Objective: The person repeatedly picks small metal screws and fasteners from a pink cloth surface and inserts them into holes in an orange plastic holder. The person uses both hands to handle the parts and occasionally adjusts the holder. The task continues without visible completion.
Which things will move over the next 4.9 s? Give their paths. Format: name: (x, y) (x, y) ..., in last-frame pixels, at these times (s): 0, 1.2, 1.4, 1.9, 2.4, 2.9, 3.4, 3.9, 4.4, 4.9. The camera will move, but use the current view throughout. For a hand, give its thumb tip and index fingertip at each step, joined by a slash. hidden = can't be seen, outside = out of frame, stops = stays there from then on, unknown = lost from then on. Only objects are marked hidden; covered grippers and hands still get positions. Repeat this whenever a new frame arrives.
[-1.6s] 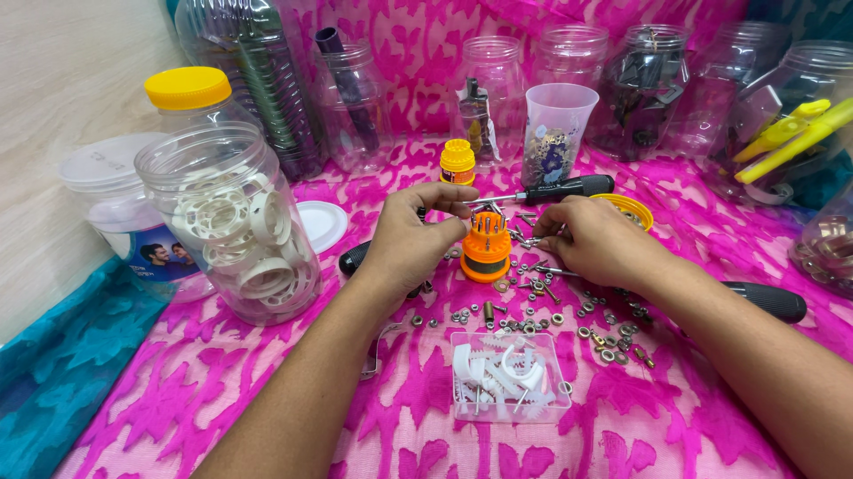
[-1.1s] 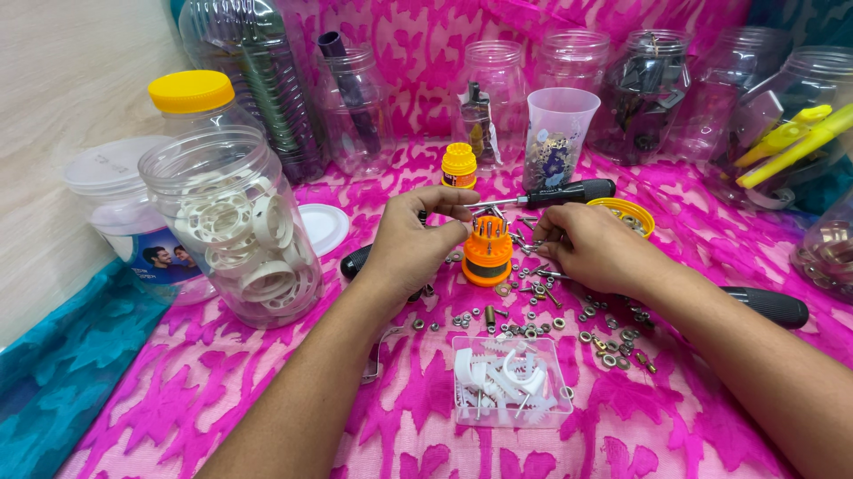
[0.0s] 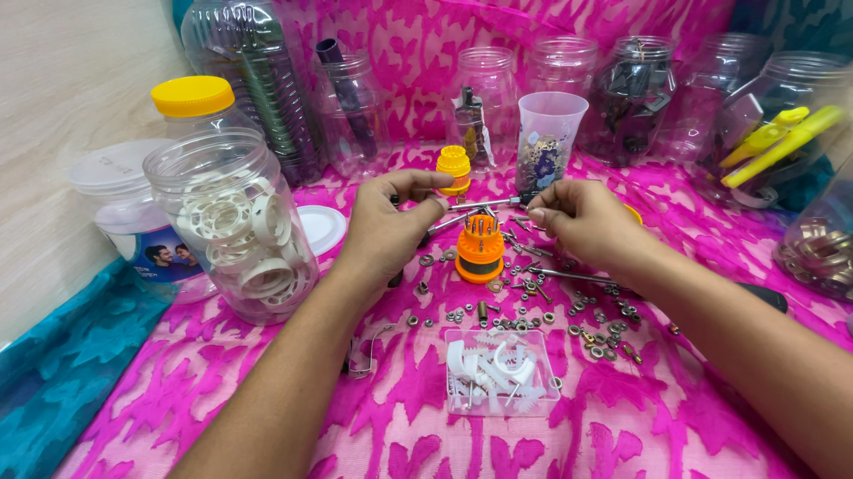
small metal screwdriver bit: (522, 213) (483, 176) (493, 208) (497, 219) (497, 220) hidden hidden hidden hidden hidden
small metal screwdriver bit: hidden hidden hidden hidden hidden hidden (519, 202) (499, 220) (492, 225) (491, 225)
left hand: (443, 201)/(451, 183) (479, 159)/(476, 156) (491, 190)/(489, 187) (497, 205)/(495, 202) (494, 208)/(493, 206) (508, 247)/(476, 196) (486, 240)/(492, 195) (499, 210)/(493, 206) (486, 214)/(486, 212) (484, 216)/(483, 212)
right hand: (534, 216)/(532, 216) (548, 185)/(538, 183) (548, 190)/(539, 190) (543, 195)/(537, 192) (543, 196)/(536, 193) (538, 196)/(533, 196) (529, 210)/(522, 205) (510, 225)/(499, 217) (519, 215)/(510, 208) (521, 216)/(511, 208)

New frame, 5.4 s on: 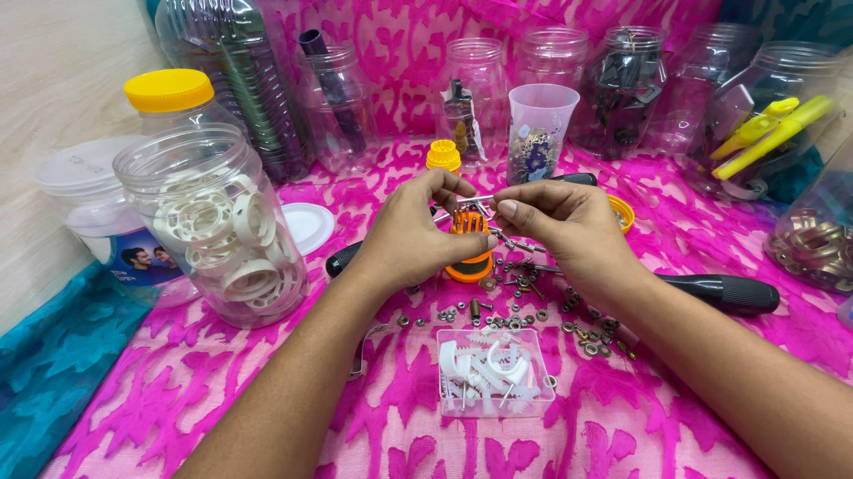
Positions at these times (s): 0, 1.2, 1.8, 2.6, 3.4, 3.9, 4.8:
small metal screwdriver bit: hidden hidden (522, 239) (521, 221) (488, 215) (486, 215) (479, 209)
left hand: (489, 242)/(467, 193) (474, 242)/(471, 181) (475, 244)/(471, 186) (472, 239)/(472, 188) (482, 217)/(468, 212) (476, 209)/(469, 207) (464, 197)/(459, 196)
right hand: (510, 207)/(498, 199) (523, 199)/(510, 188) (530, 247)/(528, 229) (527, 227)/(525, 201) (503, 217)/(495, 195) (499, 219)/(491, 198) (496, 225)/(488, 205)

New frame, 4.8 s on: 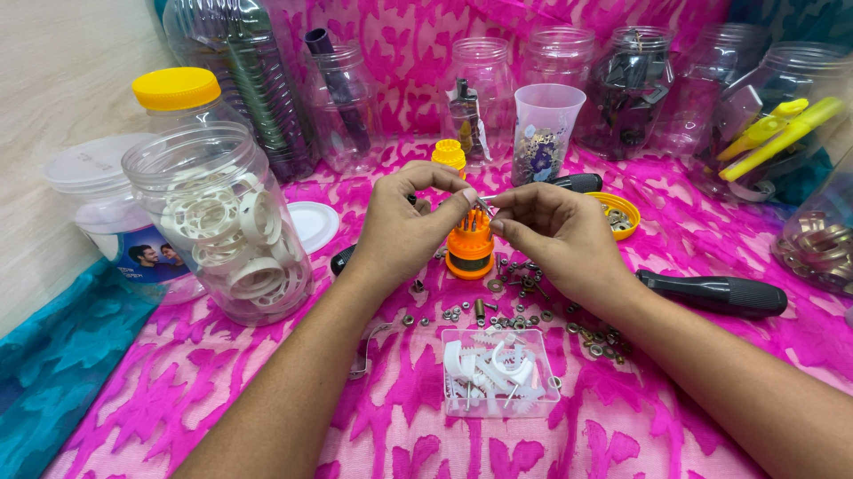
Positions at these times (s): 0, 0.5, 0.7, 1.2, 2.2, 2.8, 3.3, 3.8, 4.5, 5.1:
small metal screwdriver bit: hidden hidden hidden hidden (502, 234) (492, 177) (483, 186) (488, 214) (490, 214) hidden
left hand: (469, 196)/(464, 195) (480, 182)/(470, 183) (482, 173)/(470, 177) (440, 184)/(436, 186) (441, 191)/(440, 188) (476, 166)/(457, 177) (478, 175)/(466, 181) (475, 210)/(469, 203) (479, 215)/(473, 208) (454, 178)/(447, 181)
right hand: (501, 224)/(492, 204) (524, 209)/(517, 193) (527, 209)/(522, 196) (533, 230)/(527, 219) (523, 238)/(514, 230) (507, 185)/(525, 182) (503, 191)/(515, 188) (529, 196)/(522, 182) (530, 206)/(523, 189) (522, 220)/(517, 210)

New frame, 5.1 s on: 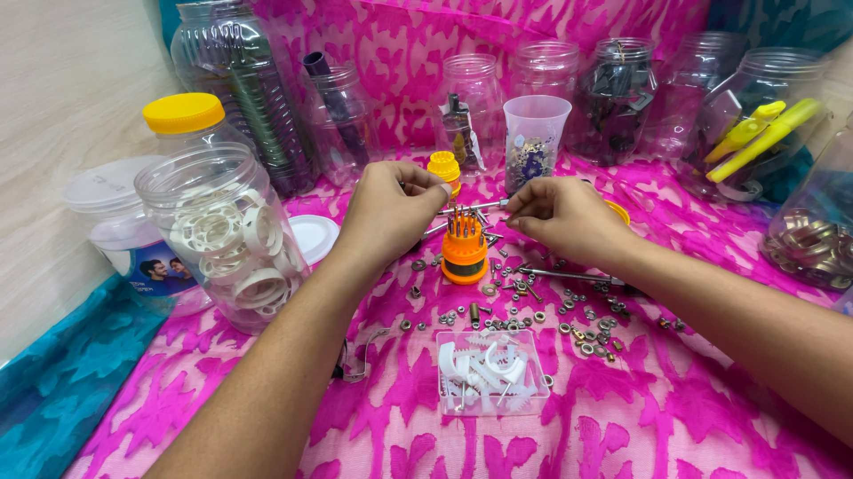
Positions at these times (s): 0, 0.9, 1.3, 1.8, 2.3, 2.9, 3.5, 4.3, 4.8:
small metal screwdriver bit: hidden (497, 239) (504, 211) (489, 178) (494, 176) (503, 176) (497, 181) (487, 199) (471, 215)
left hand: (447, 188)/(441, 192) (430, 194)/(428, 193) (445, 188)/(438, 187) (479, 184)/(466, 179) (487, 177)/(480, 174) (500, 191)/(489, 173) (494, 190)/(487, 181) (420, 174)/(423, 167) (415, 192)/(418, 188)
right hand: (517, 226)/(511, 217) (508, 239)/(496, 211) (518, 210)/(506, 191) (510, 166)/(506, 150) (510, 169)/(506, 154) (510, 178)/(510, 159) (513, 171)/(509, 147) (491, 192)/(488, 199) (482, 211)/(482, 212)

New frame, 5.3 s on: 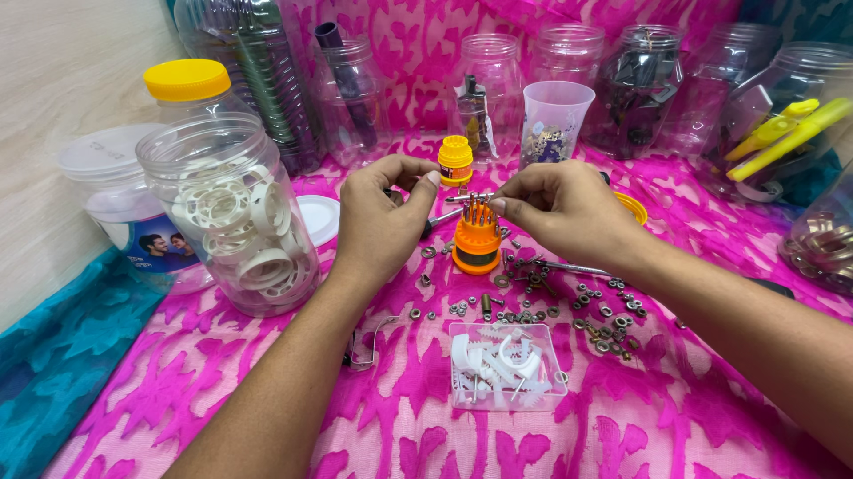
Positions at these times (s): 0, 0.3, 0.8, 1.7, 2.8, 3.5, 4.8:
bunch of small metal bits and screws: hidden hidden hidden (506, 220) (530, 212) (524, 194) (541, 203)
left hand: (431, 179)/(435, 173) (431, 179)/(435, 175) (435, 178)/(435, 177) (443, 175)/(438, 178) (455, 164)/(449, 166) (509, 171)/(495, 165) (496, 203)/(487, 198)
right hand: (498, 206)/(502, 210) (518, 181)/(515, 180) (521, 217)/(512, 202) (506, 229)/(496, 217) (517, 197)/(516, 203) (522, 178)/(513, 179) (535, 184)/(523, 187)

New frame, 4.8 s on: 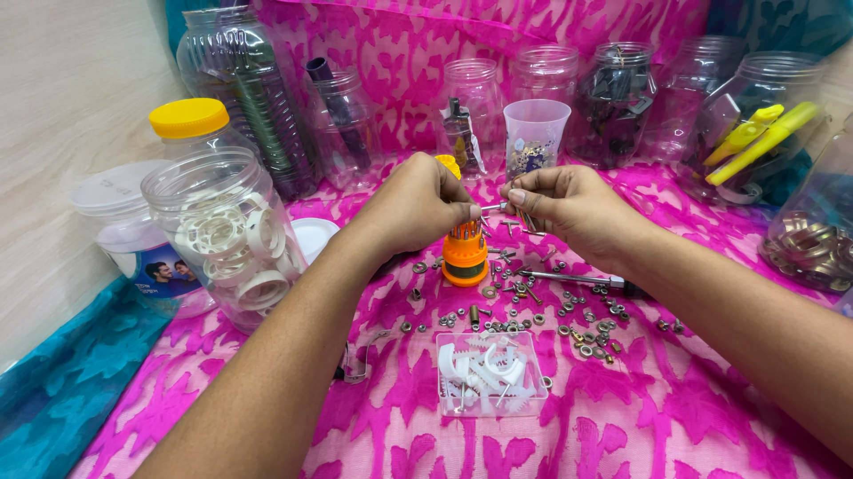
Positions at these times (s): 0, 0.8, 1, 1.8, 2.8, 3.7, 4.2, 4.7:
bunch of small metal bits and screws: (521, 213) (501, 205) (505, 206) (509, 206) (508, 207) (503, 220) (484, 215) (480, 220)
left hand: (476, 215)/(468, 211) (488, 201)/(475, 183) (495, 191)/(485, 188) (467, 226)/(460, 230) (468, 243)/(458, 238) (482, 262)/(458, 220) (455, 258)/(461, 211) (463, 268)/(450, 201)
right hand: (513, 196)/(504, 198) (499, 183)/(490, 184) (500, 183)/(492, 183) (510, 181)/(505, 175) (508, 193)/(504, 189) (505, 205)/(511, 203) (485, 217)/(488, 205) (483, 229)/(486, 218)

